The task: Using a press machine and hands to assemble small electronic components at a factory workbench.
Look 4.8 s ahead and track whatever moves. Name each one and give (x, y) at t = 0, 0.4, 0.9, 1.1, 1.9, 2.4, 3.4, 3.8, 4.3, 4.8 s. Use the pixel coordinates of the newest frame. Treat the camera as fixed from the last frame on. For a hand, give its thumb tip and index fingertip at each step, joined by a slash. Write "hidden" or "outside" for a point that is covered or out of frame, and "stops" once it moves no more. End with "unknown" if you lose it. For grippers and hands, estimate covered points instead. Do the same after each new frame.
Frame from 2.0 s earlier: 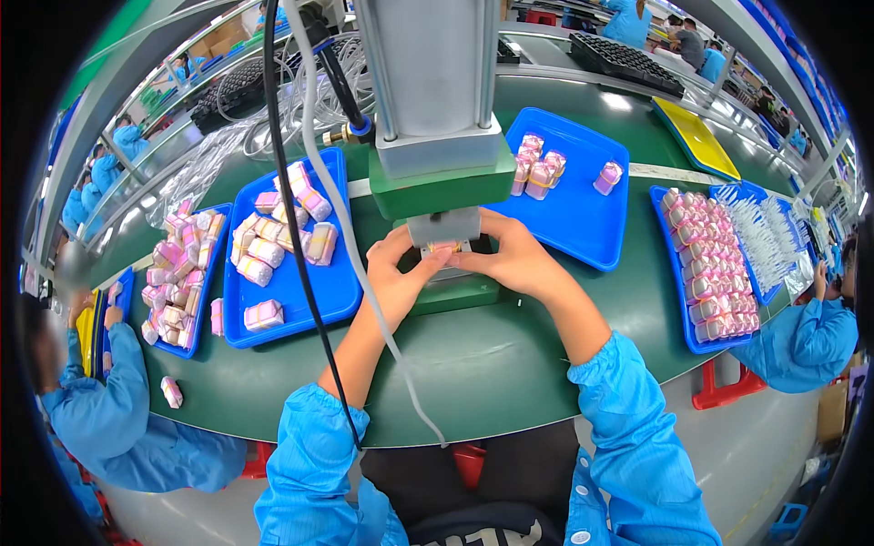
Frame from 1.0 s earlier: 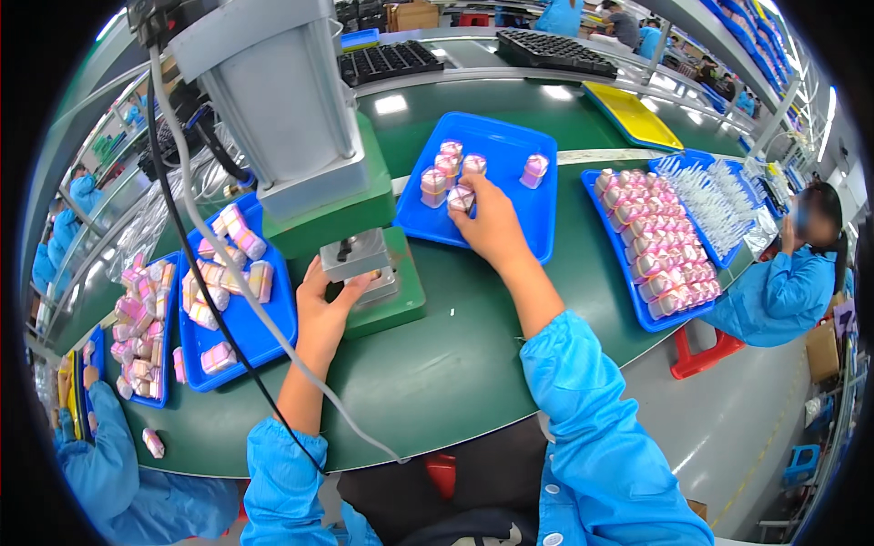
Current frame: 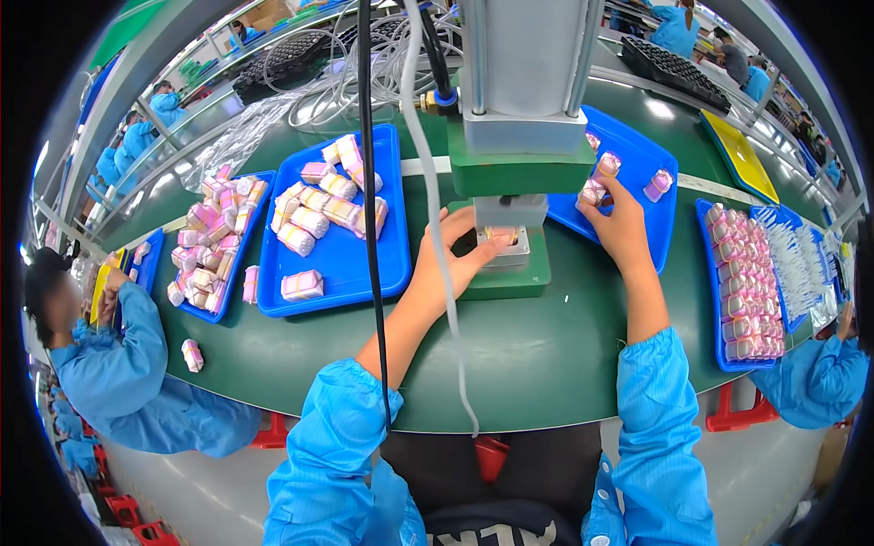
pink and white banded plastic casing: (501, 238) (502, 237) (503, 234) (501, 239) (503, 237) (506, 242) (472, 209) (435, 187) (415, 186) (387, 194)
pink and white banded plastic casing: (593, 194) (593, 194) (591, 193) (591, 191) (595, 186) (594, 186) (545, 216) (504, 228) stops
left hand: (507, 242)/(501, 221) (506, 245)/(500, 224) (506, 244)/(500, 221) (505, 244)/(501, 223) (508, 241)/(503, 223) (506, 244)/(501, 225) (469, 203)/(480, 212) (416, 185)/(448, 183) (388, 177)/(424, 173) (385, 185)/(401, 175)
right hand: (584, 205)/(599, 182) (584, 205)/(598, 182) (582, 204)/(598, 181) (581, 203)/(597, 178) (581, 197)/(597, 172) (582, 198)/(598, 172) (549, 216)/(550, 188) (505, 238)/(509, 210) (508, 244)/(511, 208) (510, 249)/(510, 218)

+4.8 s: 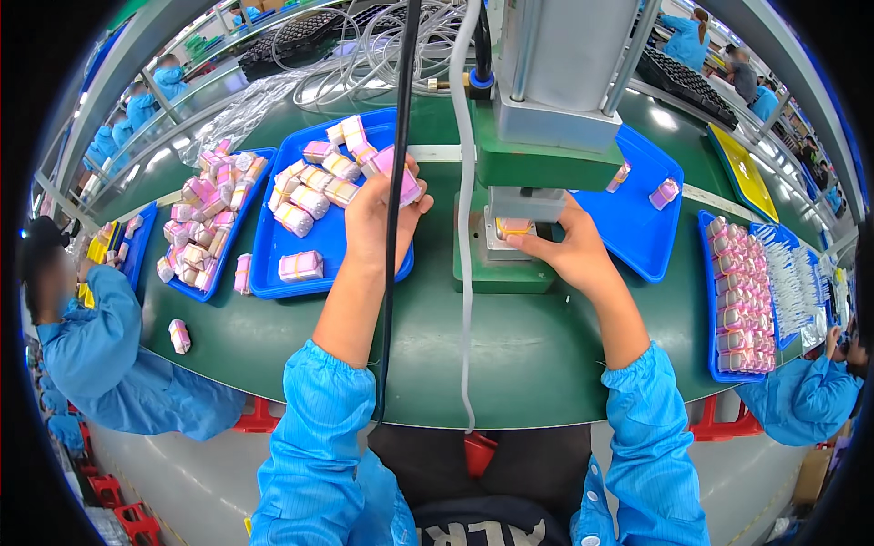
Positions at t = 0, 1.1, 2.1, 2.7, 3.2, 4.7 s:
pink and white banded plastic casing: (396, 176) hidden (345, 249) stops
pink and white banded plastic casing: hidden hidden (582, 172) (582, 182) (583, 190) (592, 196)
left hand: (392, 167)/(409, 159) (352, 195)/(334, 150) (504, 239)/(503, 220) (504, 241)/(501, 225) (502, 237)/(497, 219) (509, 241)/(506, 213)
right hand: (514, 244)/(516, 212) (514, 243)/(519, 210) (542, 227)/(540, 192) (576, 208)/(590, 171) (578, 201)/(592, 178) (588, 201)/(602, 177)

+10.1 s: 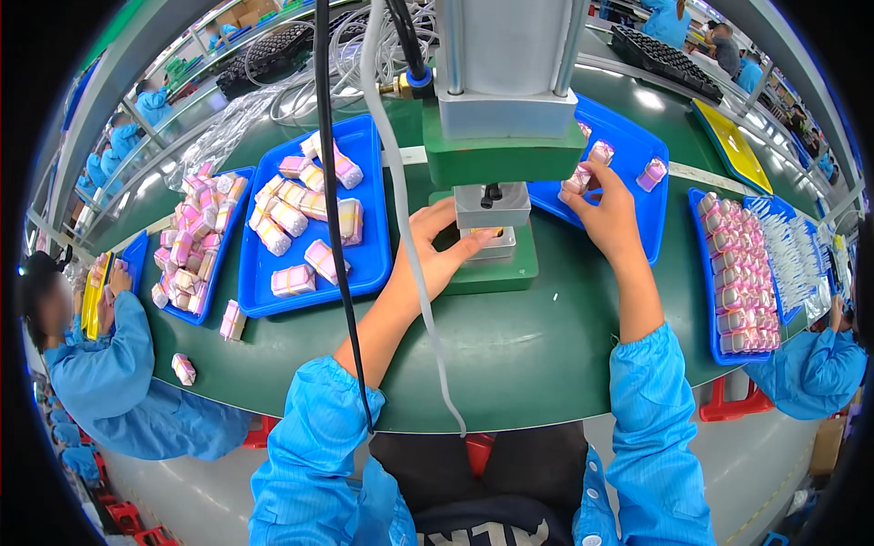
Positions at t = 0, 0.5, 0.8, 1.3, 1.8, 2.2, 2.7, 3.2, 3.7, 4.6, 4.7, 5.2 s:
pink and white banded plastic casing: (485, 233) (485, 233) (485, 233) (455, 203) (422, 182) (324, 161) (283, 179) (283, 169) stops
pink and white banded plastic casing: (576, 180) (577, 179) (578, 179) (549, 193) (489, 220) (492, 233) (487, 232) (485, 235) (485, 235) (477, 229) (477, 231) (474, 223)
pink and white banded plastic casing: (599, 154) (599, 154) (599, 154) (599, 154) (599, 154) (599, 154) (599, 154) (599, 154) (599, 154) (604, 168) (604, 170) (589, 179)
left hand: (488, 240)/(484, 214) (486, 239)/(482, 214) (487, 238)/(483, 212) (450, 193)/(465, 190) (402, 181)/(433, 173) (315, 174)/(336, 153) (296, 178)/(312, 166) (464, 235)/(460, 202) (478, 234)/(477, 212) (472, 233)/(474, 220) (473, 234)/(474, 220) (472, 233)/(470, 215)
right hand: (566, 195)/(583, 166) (566, 193)/(583, 165) (566, 190)/(583, 161) (543, 198)/(548, 168) (487, 231)/(490, 199) (487, 238)/(492, 204) (487, 240)/(490, 206) (491, 240)/(492, 205) (520, 226)/(515, 189) (594, 178)/(604, 153) (594, 177)/(606, 158) (575, 190)/(585, 156)

